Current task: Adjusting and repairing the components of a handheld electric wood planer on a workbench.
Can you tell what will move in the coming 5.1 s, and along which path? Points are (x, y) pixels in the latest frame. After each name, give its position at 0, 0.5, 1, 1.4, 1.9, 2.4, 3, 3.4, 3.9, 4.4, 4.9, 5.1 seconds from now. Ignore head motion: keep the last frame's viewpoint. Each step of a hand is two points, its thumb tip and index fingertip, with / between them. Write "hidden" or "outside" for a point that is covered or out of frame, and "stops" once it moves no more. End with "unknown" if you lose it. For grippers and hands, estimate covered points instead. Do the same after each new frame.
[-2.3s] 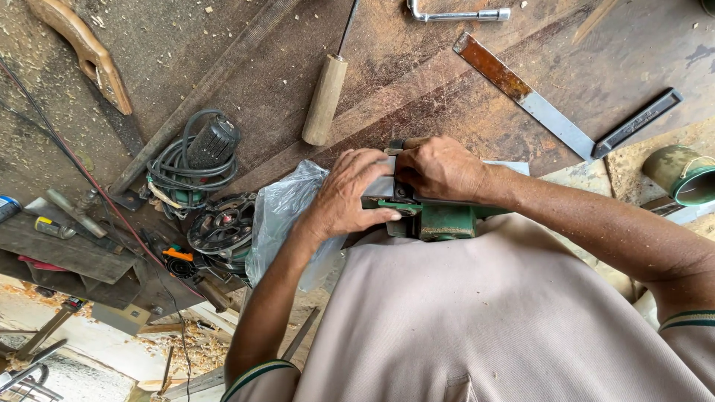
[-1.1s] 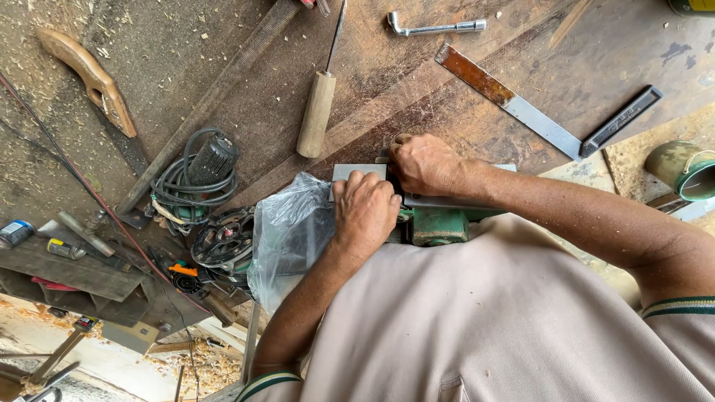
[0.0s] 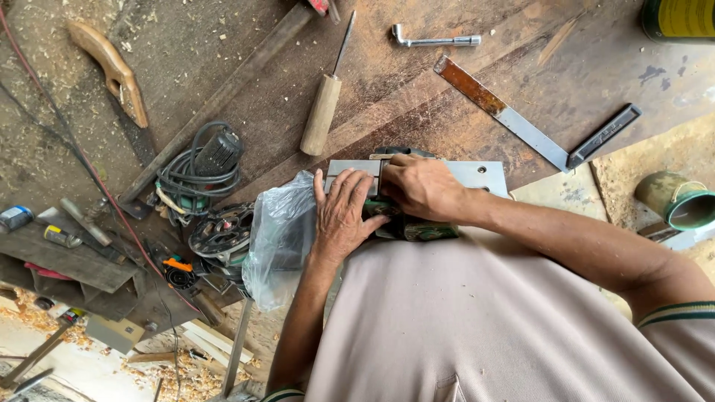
green electric planer: (418, 204) (419, 194) (425, 194) (433, 197) (426, 195) (425, 191) (425, 185) (423, 188) (426, 184) stops
rusty try square with black handle: (516, 124) (516, 124) (548, 130) (521, 186) (508, 184) (514, 163) (514, 161) (511, 152) (517, 123) (520, 118) (515, 130) (519, 151)
left hand: (383, 220)/(370, 177) (388, 216)/(379, 188) (394, 214)/(388, 191) (400, 200)/(394, 180) (401, 192)/(397, 172) (399, 188)/(396, 165) (397, 180)/(396, 160) (395, 184)/(394, 162) (396, 186)/(395, 163) (398, 186)/(395, 163) (396, 180)/(393, 157) (396, 179)/(395, 156)
right hand: (388, 201)/(390, 180) (417, 168)/(420, 142) (478, 96)/(475, 81) (439, 159)/(408, 149) (415, 160)/(402, 147) (425, 146)/(408, 134) (431, 149)/(405, 133) (427, 135)/(411, 122) (422, 110)/(415, 99) (427, 107)/(415, 96) (423, 116)/(413, 104) (425, 141)/(411, 124)

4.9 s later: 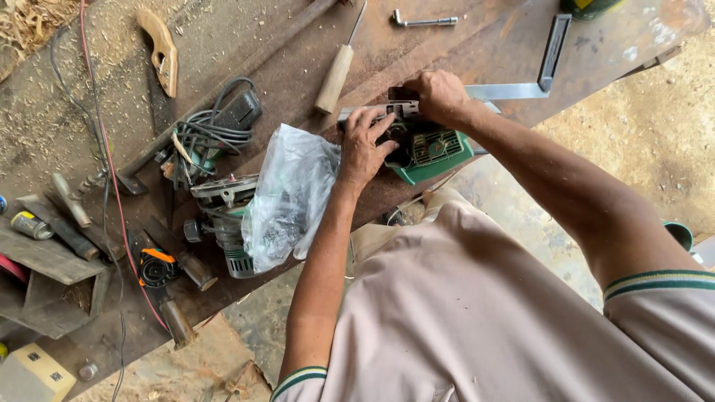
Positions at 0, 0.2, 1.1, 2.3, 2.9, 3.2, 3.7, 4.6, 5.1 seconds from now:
rusty try square with black handle: (487, 92) (495, 97) (489, 95) (497, 105) (494, 111) (494, 102) (497, 96) stops
left hand: (394, 145)/(392, 114) (394, 145)/(393, 115) (396, 151)/(393, 118) (394, 131)/(381, 108) (396, 121)/(388, 107) (390, 119)/(385, 83) (382, 126)/(381, 107) (376, 134)/(381, 116) (377, 137)/(380, 118)
right hand: (413, 97)/(404, 89) (417, 110)/(404, 98) (416, 100)/(407, 96) (422, 114)/(409, 106) (420, 105)/(415, 102) (434, 93)/(427, 85) (441, 109)/(427, 81) (438, 118)/(424, 89) (439, 117)/(425, 87)

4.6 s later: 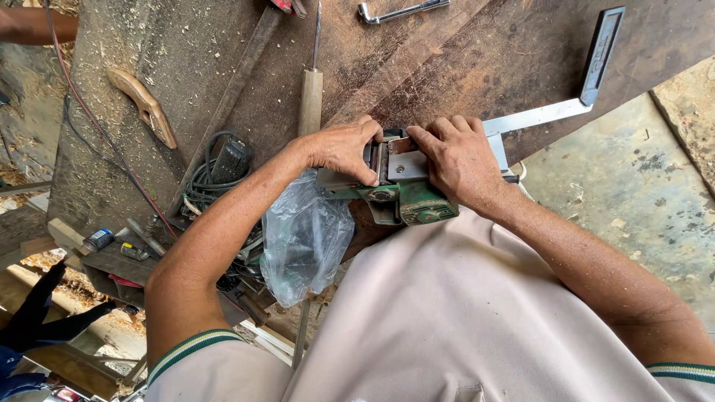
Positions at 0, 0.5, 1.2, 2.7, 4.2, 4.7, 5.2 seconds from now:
green electric planer: (411, 182) (412, 182) (416, 184) (406, 180) (399, 179) stops
rusty try square with black handle: (511, 123) (508, 120) (511, 119) (492, 90) (508, 63) (461, 123) (475, 149)
left hand: (369, 185)/(375, 142) (370, 187)/(374, 145) (378, 220)/(359, 186) (379, 197)/(357, 180) (379, 193)/(359, 173) (377, 189)/(361, 170) (371, 181)/(359, 163)
right hand: (433, 160)/(411, 128) (434, 159)/(411, 126) (436, 159)/(414, 124) (381, 160)/(390, 147) (429, 71)/(440, 35) (391, 116)/(366, 93) (387, 142)/(368, 133)

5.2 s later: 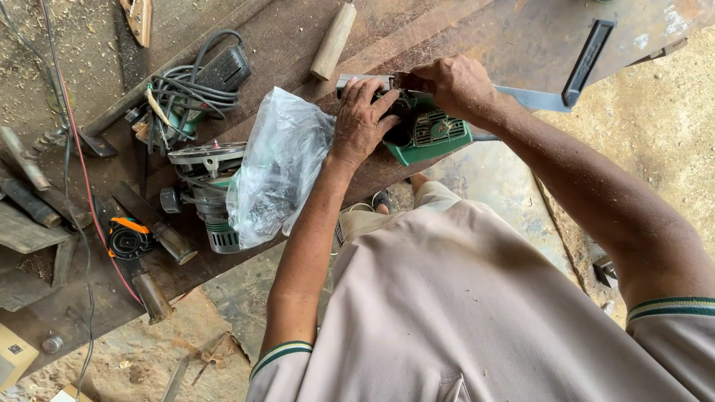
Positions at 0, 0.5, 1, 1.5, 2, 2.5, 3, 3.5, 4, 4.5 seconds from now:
rusty try square with black handle: (500, 95) (510, 81) (499, 86) (499, 84) (499, 84) (499, 83) (494, 68) (489, 78) stops
right hand: (423, 84)/(408, 73) (432, 69)/(413, 66) (424, 85)/(406, 73) (420, 84)/(405, 71) (424, 85)/(404, 72) (426, 86)/(407, 73) (420, 71)/(402, 65) stops

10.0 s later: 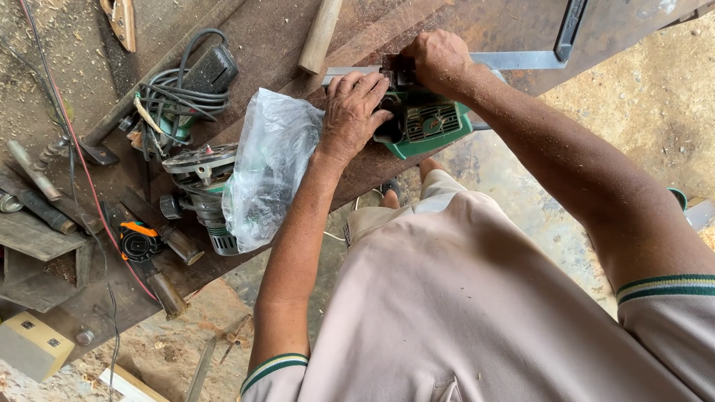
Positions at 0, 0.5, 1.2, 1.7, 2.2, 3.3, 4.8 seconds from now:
right hand: (411, 61)/(400, 58) (423, 64)/(401, 54) (418, 78)/(397, 67) (416, 64)/(400, 55) (414, 62)/(399, 53) (417, 72)/(403, 64) (412, 65)/(404, 59)

